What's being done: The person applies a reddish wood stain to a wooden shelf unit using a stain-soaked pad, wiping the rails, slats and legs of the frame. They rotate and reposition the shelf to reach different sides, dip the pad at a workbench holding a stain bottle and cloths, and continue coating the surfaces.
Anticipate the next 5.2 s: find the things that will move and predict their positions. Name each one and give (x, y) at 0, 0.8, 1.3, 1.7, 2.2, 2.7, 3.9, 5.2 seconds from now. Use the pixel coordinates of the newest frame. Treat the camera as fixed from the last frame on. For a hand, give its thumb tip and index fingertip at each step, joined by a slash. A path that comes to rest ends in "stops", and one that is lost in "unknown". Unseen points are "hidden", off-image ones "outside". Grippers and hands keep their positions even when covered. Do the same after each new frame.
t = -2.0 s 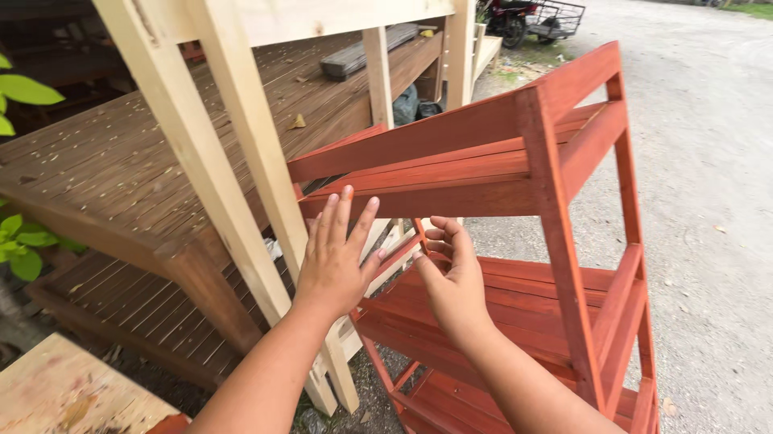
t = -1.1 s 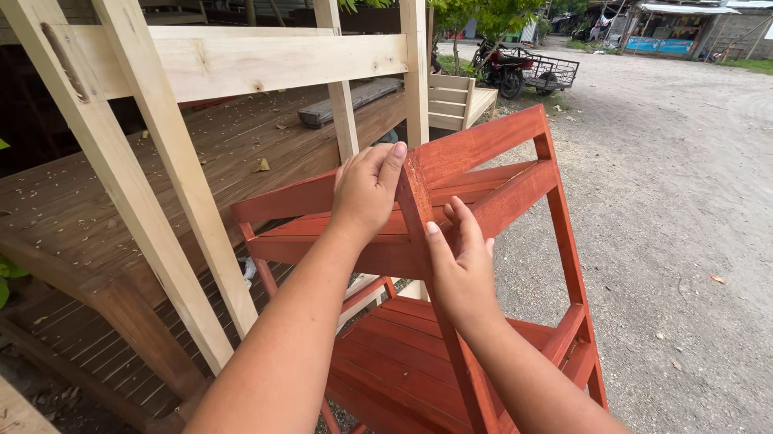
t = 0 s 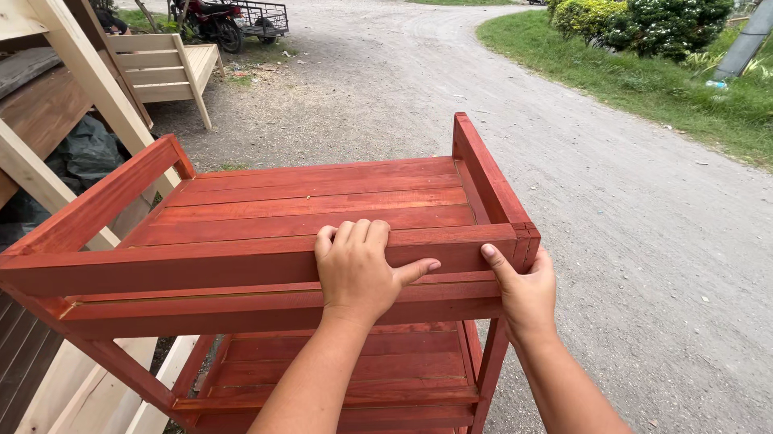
red wooden shelf unit: (308, 295) (336, 284) (348, 297) (357, 287) (316, 275) (225, 273) (290, 241) (302, 231)
left hand: (438, 270)/(384, 246) (466, 272)/(424, 240) (267, 249)/(232, 233) (276, 273)/(226, 259) (263, 289)/(199, 289) (233, 250)/(190, 277) (303, 212)/(256, 226) (326, 182)/(305, 196)
right hand: (487, 247)/(503, 238) (510, 292)/(566, 297) (459, 317)/(426, 303) (461, 306)/(423, 271) (444, 254)/(392, 254) (337, 193)/(305, 209) (316, 162)/(361, 145) (323, 135)/(339, 129)

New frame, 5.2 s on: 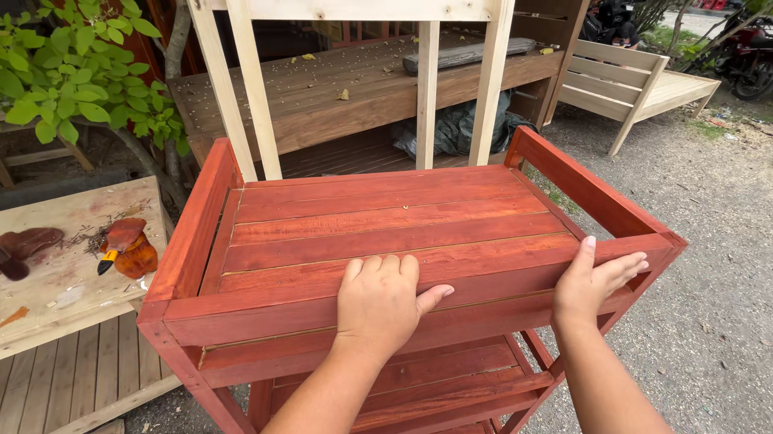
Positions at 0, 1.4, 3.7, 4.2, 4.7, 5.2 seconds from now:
red wooden shelf unit: (393, 307) (401, 248) (367, 226) (377, 230) (384, 203) (384, 203)
left hand: (449, 292)/(404, 280) (428, 297)/(428, 239) (346, 316)/(339, 319) (355, 320)/(343, 302) (346, 275)/(325, 248) (267, 252)/(239, 215)
right hand: (589, 243)/(642, 256) (464, 233)/(483, 174) (414, 303)/(414, 291) (413, 305)/(408, 280) (376, 266)/(369, 231) (286, 256)/(279, 212)

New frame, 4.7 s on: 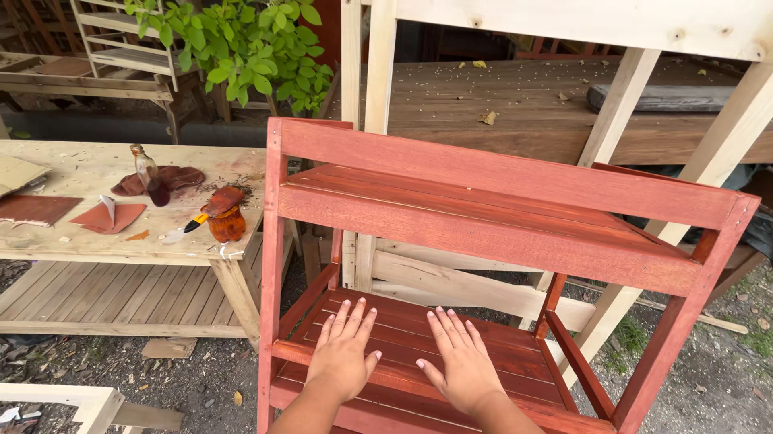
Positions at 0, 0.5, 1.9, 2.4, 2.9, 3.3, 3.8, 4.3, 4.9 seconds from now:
cloth stain pad with yellow and black handle: (219, 205) (219, 205) (219, 205) (219, 205) (219, 205) (244, 231) (210, 200) (228, 225) (210, 225)
left hand: (377, 354)/(371, 308) (284, 300)/(277, 245) (212, 130)/(209, 86) (179, 117)/(175, 63) (207, 228)/(234, 218) (240, 256)/(254, 249) (214, 211)/(217, 209) (232, 236)/(235, 233) (191, 221)/(201, 224)
right hand: (419, 362)/(431, 311) (303, 314)/(318, 259) (239, 164)/(245, 116) (225, 99)/(227, 38) (249, 197)/(262, 149) (255, 249)/(277, 227) (224, 239)/(254, 222) (223, 252)/(257, 228) (216, 246)/(258, 226)

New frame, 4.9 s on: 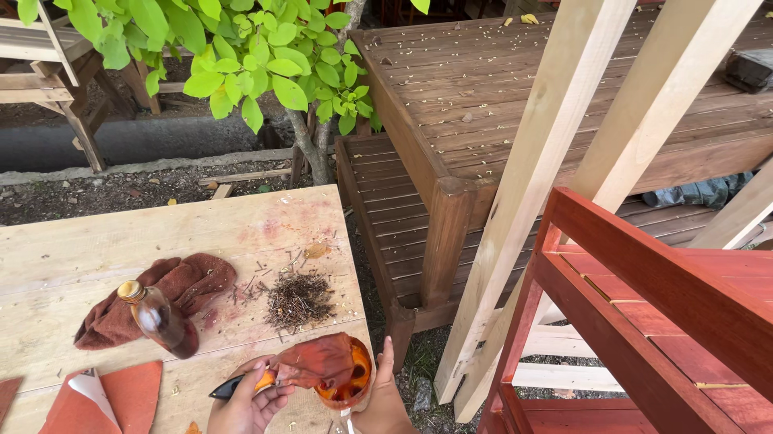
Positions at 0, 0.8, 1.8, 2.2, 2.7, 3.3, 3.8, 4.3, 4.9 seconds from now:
cloth stain pad with yellow and black handle: (300, 366) (451, 419) outside outside outside outside outside outside outside
left hand: (259, 364)/(270, 358) (366, 390)/(390, 373) outside outside outside outside outside outside outside
right hand: (333, 411)/(370, 341) (452, 422)/(457, 390) outside outside outside outside outside outside outside

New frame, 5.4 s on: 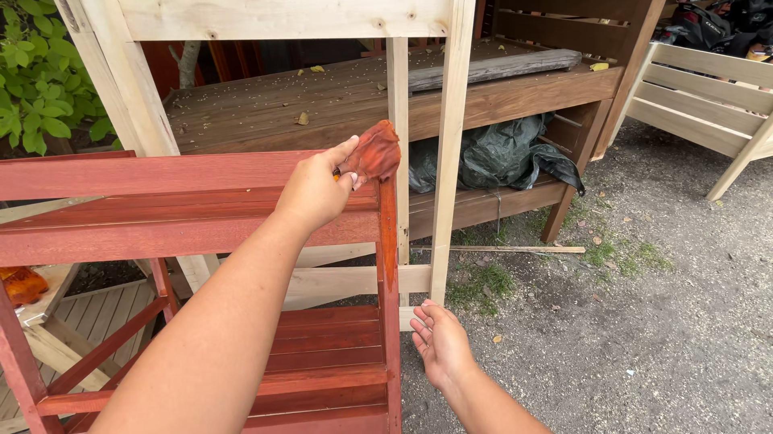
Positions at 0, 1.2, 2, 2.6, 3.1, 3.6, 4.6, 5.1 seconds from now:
cloth stain pad with yellow and black handle: (371, 156) (369, 285) (379, 288) (374, 304) (381, 378) (382, 381) (386, 423) (381, 431)
left hand: (352, 177)/(356, 135) (344, 309)/(356, 275) (360, 312)/(364, 279) (352, 326)/(363, 294) (360, 413)/(368, 375) (362, 409)/(370, 373) outside/(372, 418) outside/(369, 433)
right hand: (428, 306)/(424, 302) (432, 329)/(430, 325) (434, 330)/(431, 328) (439, 332)/(434, 328) (438, 345)/(434, 342) (458, 383)/(454, 378) outside outside

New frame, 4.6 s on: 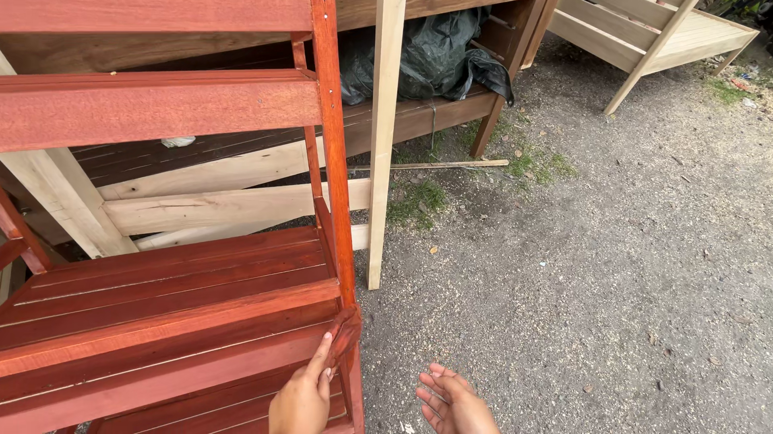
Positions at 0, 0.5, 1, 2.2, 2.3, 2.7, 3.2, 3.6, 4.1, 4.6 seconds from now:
cloth stain pad with yellow and black handle: (342, 336) (338, 345) (346, 418) (338, 392) (341, 413) (341, 403) outside outside outside outside
left hand: (327, 373)/(326, 335) (326, 388)/(325, 349) (336, 430)/(338, 393) (322, 418)/(326, 384) outside/(329, 408) outside/(325, 402) outside outside outside outside
right hand: (442, 377)/(433, 370) (437, 393)/(426, 386) (408, 390)/(400, 383) (386, 378)/(380, 369) (387, 380)/(381, 371) (389, 381)/(384, 373) (381, 390)/(375, 382) (381, 395)/(375, 387) (381, 398)/(376, 391) (382, 401)/(376, 394)

